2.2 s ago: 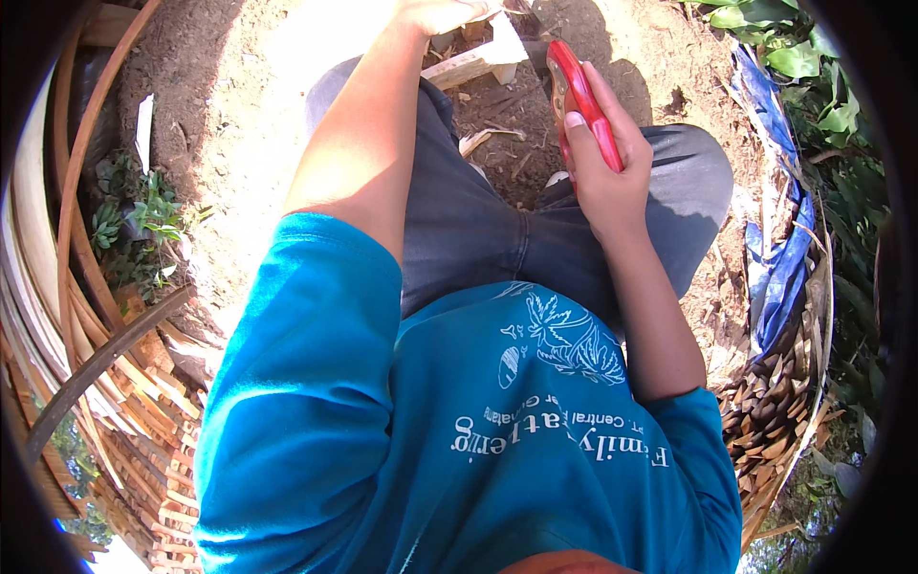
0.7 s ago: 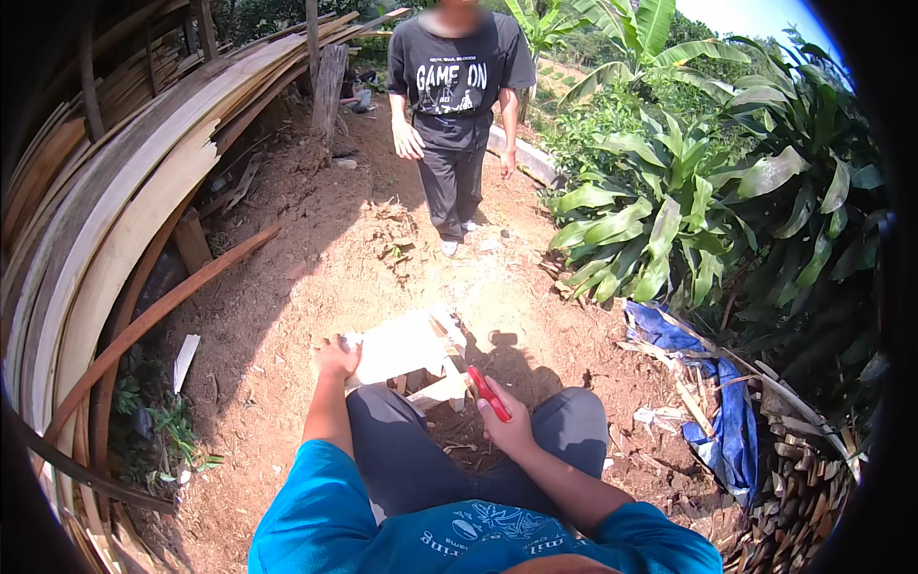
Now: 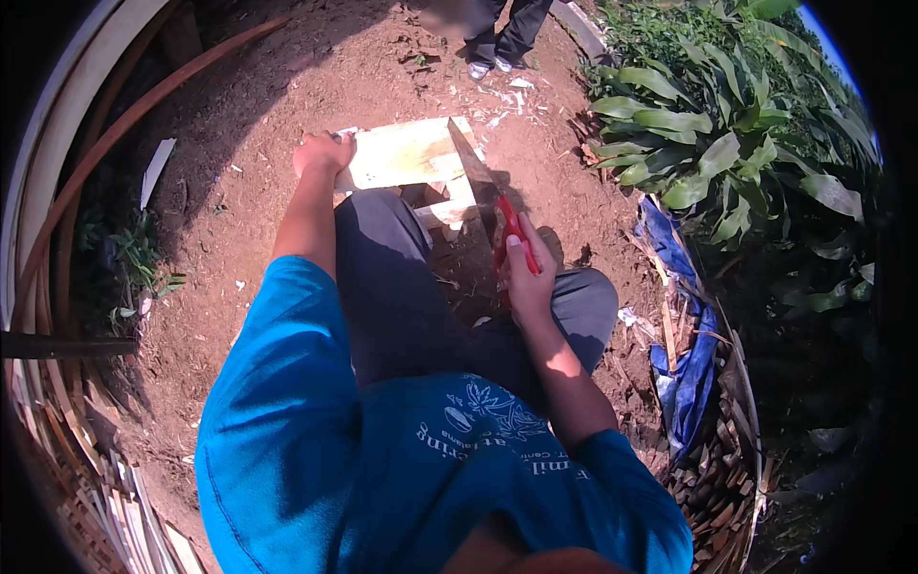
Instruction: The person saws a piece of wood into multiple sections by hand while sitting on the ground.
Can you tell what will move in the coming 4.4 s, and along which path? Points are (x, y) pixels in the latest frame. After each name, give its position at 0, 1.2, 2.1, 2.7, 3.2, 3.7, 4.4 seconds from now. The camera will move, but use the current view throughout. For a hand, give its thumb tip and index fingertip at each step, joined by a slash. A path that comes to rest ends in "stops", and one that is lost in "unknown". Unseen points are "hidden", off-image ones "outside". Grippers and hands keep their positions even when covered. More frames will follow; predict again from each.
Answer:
red-handled hand saw: (502, 218) (497, 221) (489, 182) (487, 180) (491, 174) (485, 165) (491, 197)
left hand: (348, 135)/(324, 139) (341, 132)/(321, 131) (341, 132)/(316, 127) (437, 175)/(423, 144) stops
right hand: (510, 238)/(518, 215) (509, 247)/(515, 225) (498, 206)/(504, 188) (487, 216)/(498, 194) (495, 207)/(501, 189) (492, 192)/(498, 175) (496, 228)/(503, 208)

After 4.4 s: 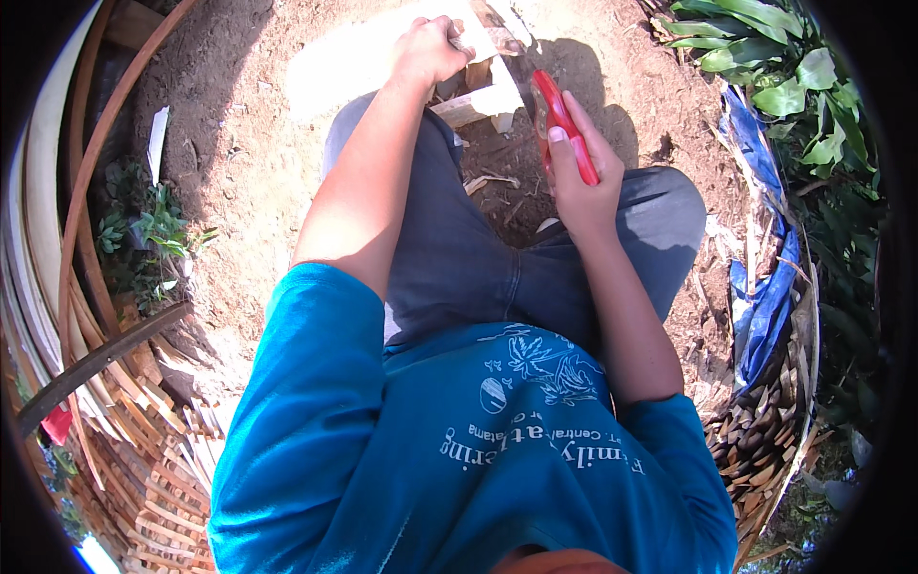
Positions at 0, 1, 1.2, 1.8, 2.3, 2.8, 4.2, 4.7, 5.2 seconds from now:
red-handled hand saw: (539, 86) (531, 51) (528, 57) (533, 73) (534, 73) (531, 60) (546, 79) (550, 45) (538, 58)
left hand: (471, 52)/(449, 32) (465, 49)/(454, 37) (464, 47)/(452, 34) (464, 47)/(455, 31) (471, 44)/(455, 31) (459, 48)/(449, 36) (475, 49)/(457, 37) (477, 38)/(472, 28) (461, 43)/(456, 28)
right hand: (551, 130)/(559, 100) (537, 63)/(543, 34) (533, 68)/(538, 38) (535, 84)/(543, 53) (547, 102)/(553, 75) (539, 88)/(548, 56) (558, 110)/(567, 80) (541, 68)/(550, 40) (558, 109)/(564, 79)

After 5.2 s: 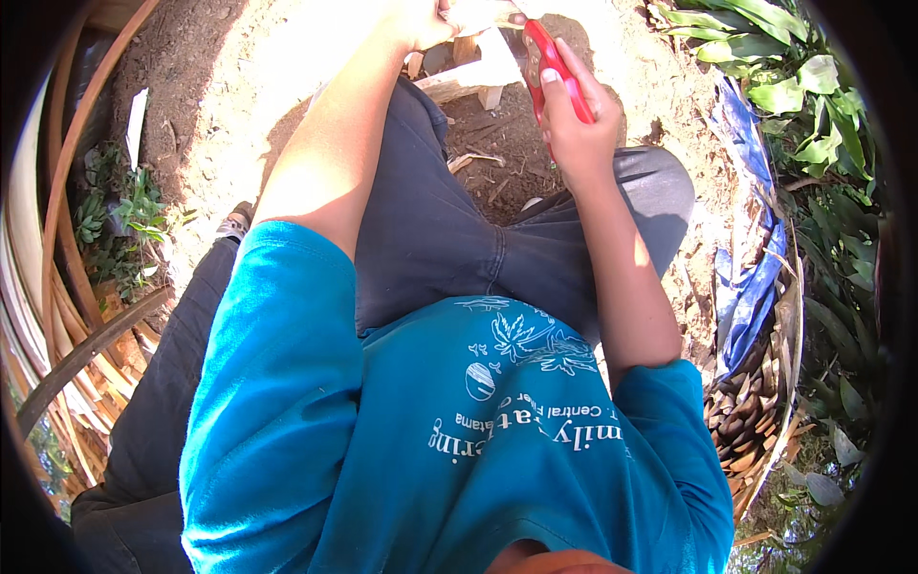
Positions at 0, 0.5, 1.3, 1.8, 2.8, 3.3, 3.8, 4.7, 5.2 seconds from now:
red-handled hand saw: (535, 37) (554, 92) (559, 97) (540, 44) (552, 71) (554, 85) (537, 26) (553, 86) (548, 67)
small wooden stool with plank top: (361, 23) (361, 23) (361, 23) (361, 23) (361, 23) (361, 23) (399, 39) (392, 54) (415, 36)
left hand: (453, 18)/(448, 3) (455, 26)/(446, 12) (457, 23)/(445, 8) (463, 23)/(449, 8) (461, 29)/outside (465, 29)/outside (460, 28)/outside (467, 24)/outside (385, 40)/outside
right hand: (553, 90)/(561, 60) (561, 110)/(569, 78) (564, 119)/(573, 84) (554, 91)/(560, 64) (565, 114)/(573, 83) (562, 113)/(571, 83) (541, 48)/(552, 24) (579, 117)/(588, 82) (561, 98)/(572, 64)

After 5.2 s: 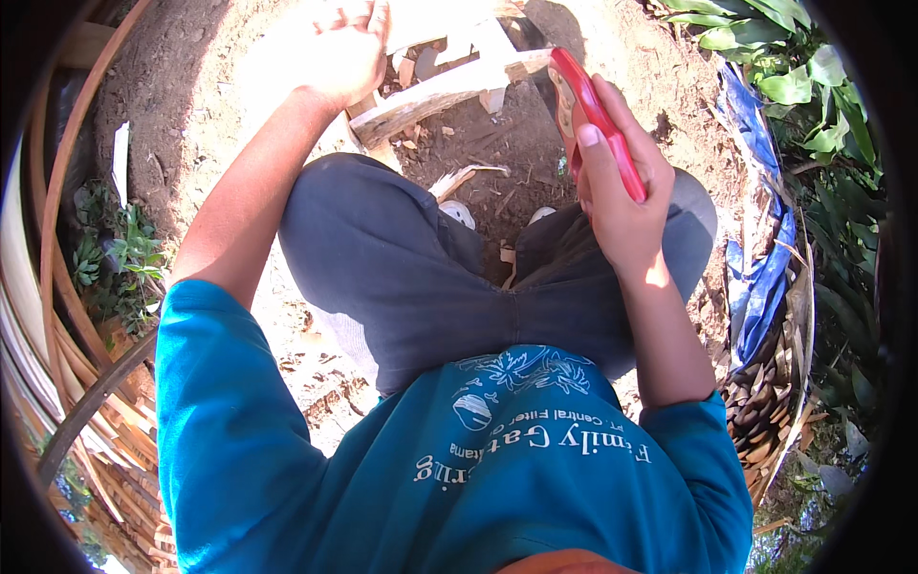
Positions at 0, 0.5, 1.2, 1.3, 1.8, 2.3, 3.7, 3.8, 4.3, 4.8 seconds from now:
red-handled hand saw: (561, 83) (551, 62) (574, 107) (555, 74) (567, 58) (580, 109) (587, 154) (549, 69) (554, 48) (546, 44)
left hand: (370, 54)/(382, 5) (377, 51)/(385, 15) (368, 63)/(388, 21) (378, 51)/(389, 14) (378, 54)/(390, 17) (374, 54)/(387, 17) (375, 58)/(399, 20) (375, 59)/(401, 20) (387, 48)/(398, 19) (392, 40)/(395, 17)
right hand: (578, 122)/(587, 78) (572, 89)/(576, 51) (588, 130)/(591, 89) (572, 96)/(574, 58) (598, 90)/(600, 55) (608, 155)/(611, 108) (604, 194)/(616, 145) (575, 126)/(584, 85) (565, 79)/(555, 56) (560, 73)/(565, 37)

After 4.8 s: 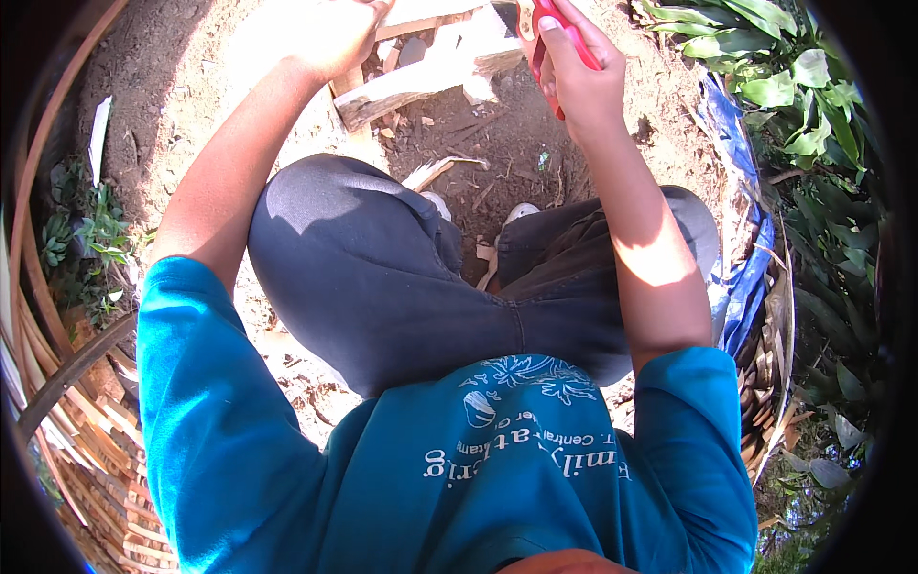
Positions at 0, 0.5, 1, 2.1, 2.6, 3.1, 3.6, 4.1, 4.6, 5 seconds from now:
red-handled hand saw: (538, 17) (537, 23) (534, 14) (584, 84) (669, 87) (629, 58) (634, 67) (632, 57) (693, 47) (709, 57)
small wooden stool with plank top: (393, 26) (393, 26) (393, 26) (393, 26) (422, 28) (427, 14) (426, 16) (422, 15) (421, 10) (415, 16)
left hand: (381, 16)/outside (394, 16)/(390, 6) (384, 24)/outside (388, 33)/(394, 9) (466, 24)/outside (445, 6)/outside (429, 13)/outside (438, 9)/outside (422, 3)/outside outside
right hand: (552, 43)/(556, 14) (562, 53)/(564, 26) (554, 43)/(557, 17) (631, 117)/(627, 82) (715, 27)/(699, 41) outside (666, 3)/(650, 9) (655, 16)/(635, 28) (710, 52)/(684, 60) (738, 58)/(711, 45)

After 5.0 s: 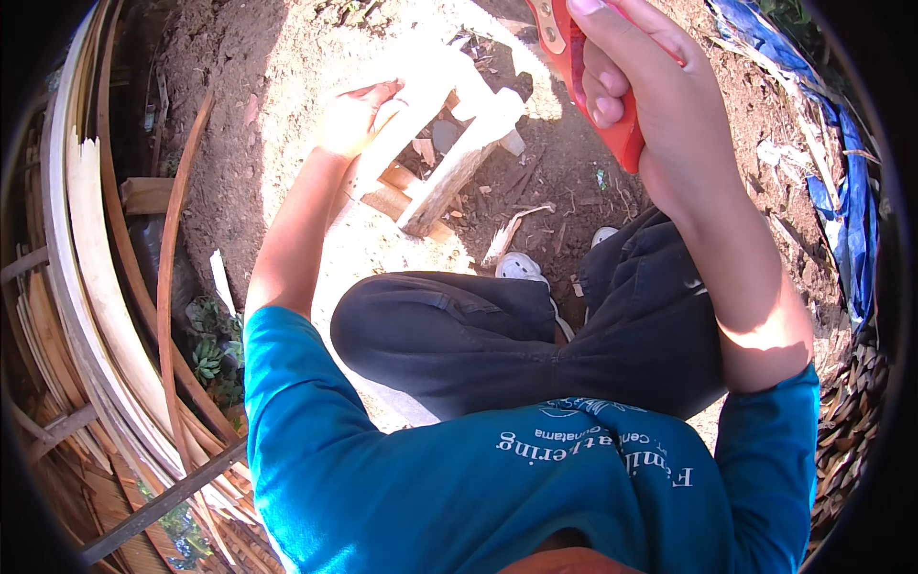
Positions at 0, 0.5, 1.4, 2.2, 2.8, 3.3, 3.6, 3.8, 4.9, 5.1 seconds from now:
red-handled hand saw: (555, 29) (531, 33) (574, 8) outside (651, 13) (639, 38) (642, 46) (620, 18) (525, 50) (528, 50)
small wooden stool with plank top: (399, 126) (409, 156) (449, 175) (439, 163) (455, 167) (460, 172) (469, 167) (477, 153) (410, 141) (417, 142)
left hand: (397, 107)/(400, 85) (438, 107)/(415, 87) (469, 100)/(474, 44) (462, 96)/(473, 82) (497, 59)/(508, 52) (465, 36)/(461, 26) (492, 51)/(467, 10) (520, 74)/(496, 38) (344, 146)/(286, 146) (369, 151)/(319, 123)
right hand: outside/(550, 9) (557, 11)/(514, 4) outside/(594, 10) outside/(638, 8) (683, 10)/(658, 17) (683, 20)/(689, 83) (697, 26)/(703, 94) (697, 29)/(671, 54) (574, 21)/(564, 36) (572, 17)/(569, 45)

